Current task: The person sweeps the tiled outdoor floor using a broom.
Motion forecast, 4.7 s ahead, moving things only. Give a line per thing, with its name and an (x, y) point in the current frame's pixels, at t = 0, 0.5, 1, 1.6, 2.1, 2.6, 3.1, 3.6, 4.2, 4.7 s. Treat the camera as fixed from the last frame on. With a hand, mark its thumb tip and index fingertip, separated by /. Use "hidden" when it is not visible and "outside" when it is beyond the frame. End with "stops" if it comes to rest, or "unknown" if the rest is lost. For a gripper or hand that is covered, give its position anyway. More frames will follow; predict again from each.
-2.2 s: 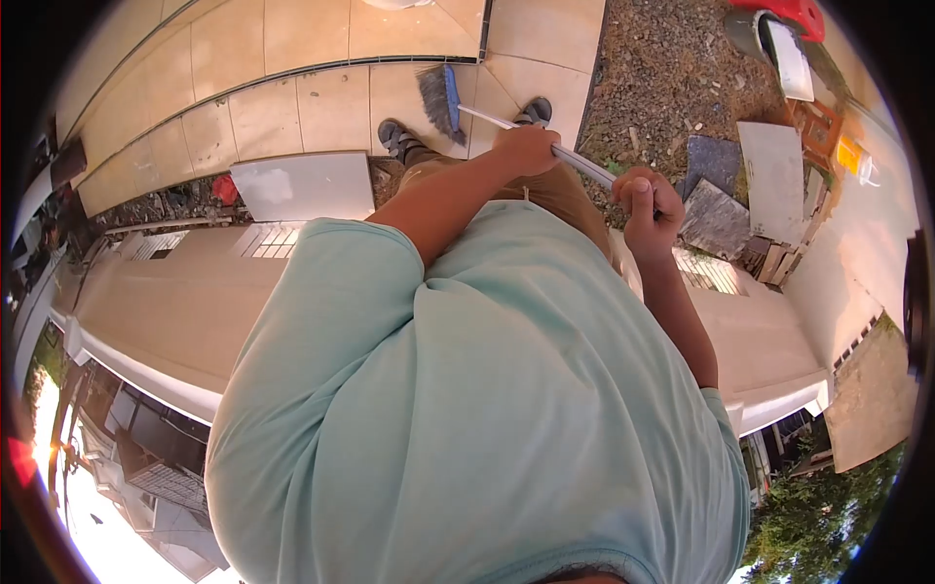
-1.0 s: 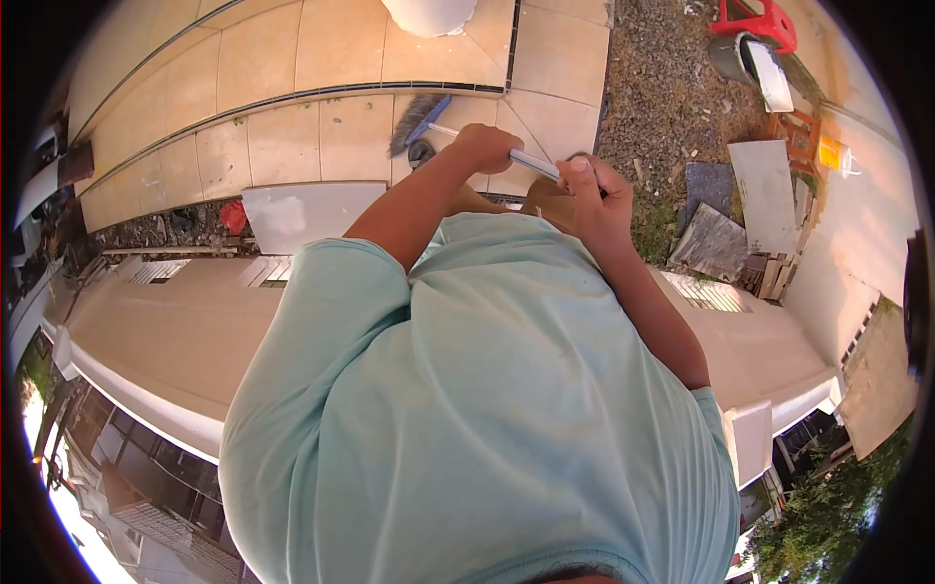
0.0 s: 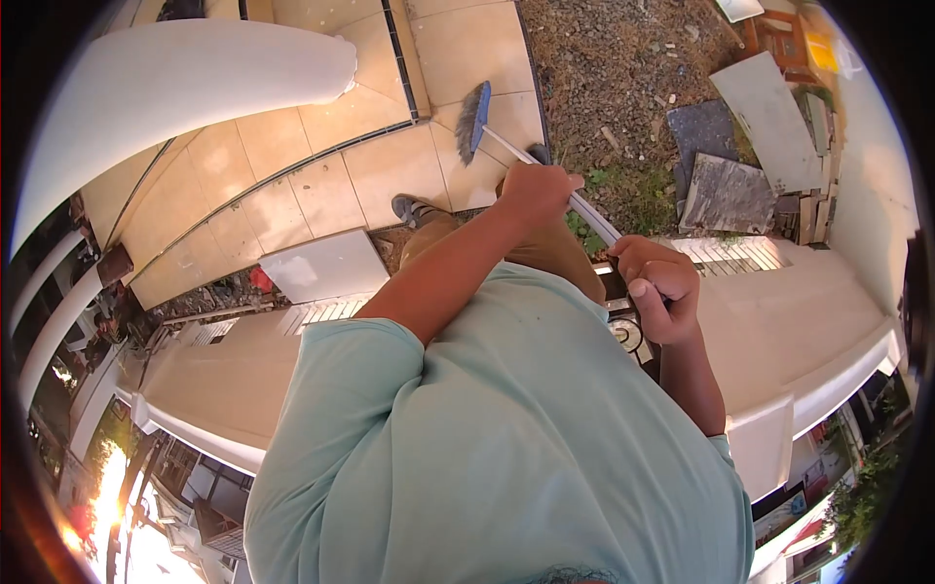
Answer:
broom with blue head and silver handle: (523, 156) (536, 139) (779, 201) hidden hidden hidden hidden hidden hidden hidden
left hand: (564, 200)/(572, 192) (553, 166)/(550, 162) (472, 82)/(461, 62) outside unknown
right hand: (621, 282)/(650, 295) (551, 244)/(587, 258) (795, 211)/(789, 262) unknown

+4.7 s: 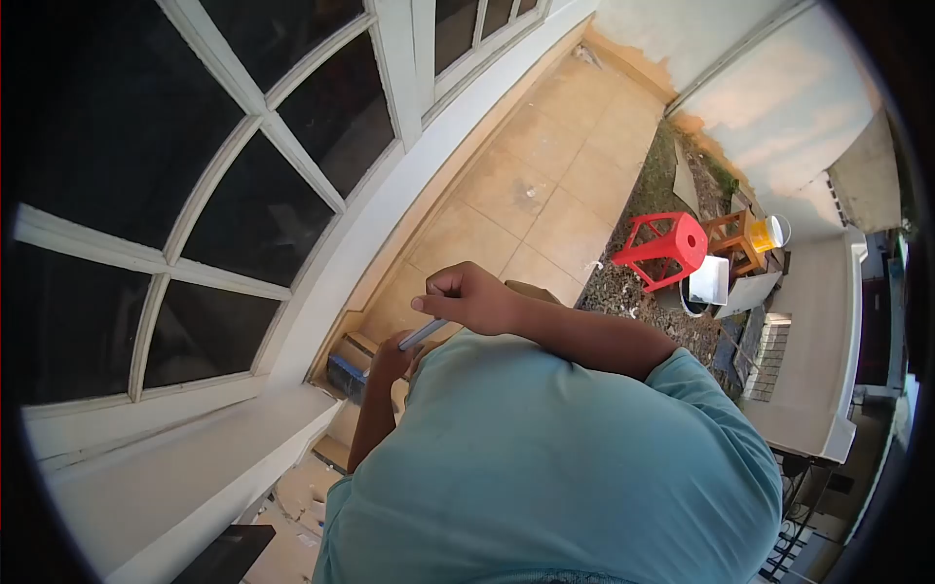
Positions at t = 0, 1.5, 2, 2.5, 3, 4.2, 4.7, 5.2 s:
broom with blue head and silver handle: (405, 345) (536, 192) (580, 90) (608, 73) (595, 76) (639, 37) (661, 27) (631, 94)
left hand: (412, 344)/(418, 331) (522, 216)/(515, 214) (569, 115)/(570, 118) (594, 96)/(595, 97) (587, 102)/(588, 104) (632, 53)/(633, 55) (658, 44)/(655, 45) (628, 88)/(623, 89)
right hand: (418, 306)/(459, 311) (602, 168)/(592, 172) (616, 72)/(614, 77) (648, 52)/(645, 58) (629, 50)/(629, 58) (667, 24)/(666, 27) (688, 19)/(688, 17) (675, 30)/(669, 29)

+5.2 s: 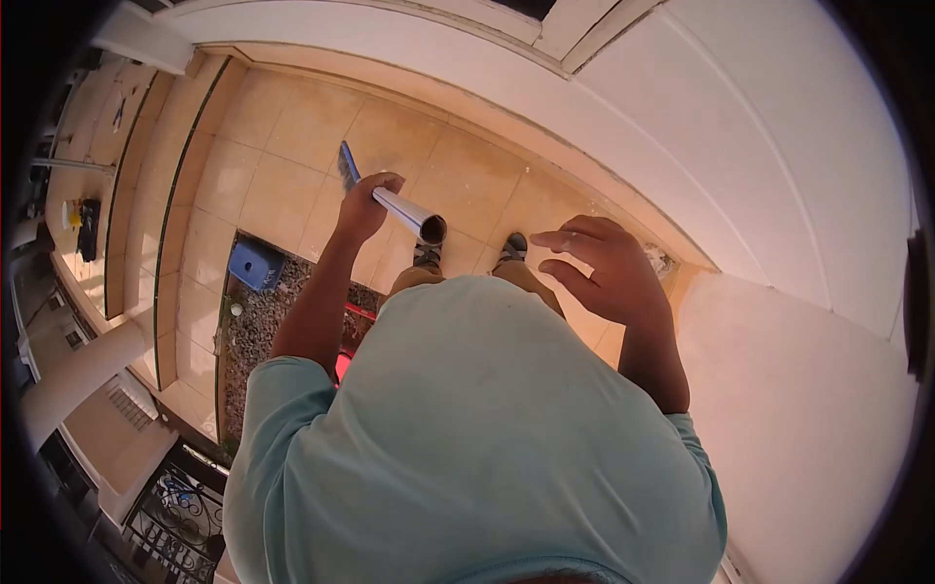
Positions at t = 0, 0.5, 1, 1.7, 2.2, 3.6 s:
broom with blue head and silver handle: (380, 194) (257, 352) (389, 244) (287, 195) (235, 143) (259, 175)
left hand: (394, 188)/(398, 184) (252, 319)/(250, 306) (374, 280)/(361, 269) (385, 310)/(378, 302) (366, 252)/(366, 250) (256, 209)/(256, 210)
right hand: (548, 268)/(540, 244) (532, 233)/(512, 195) (403, 163)/(414, 191) (258, 89)/(283, 122) (207, 58)/(224, 76) (408, 149)/(413, 149)

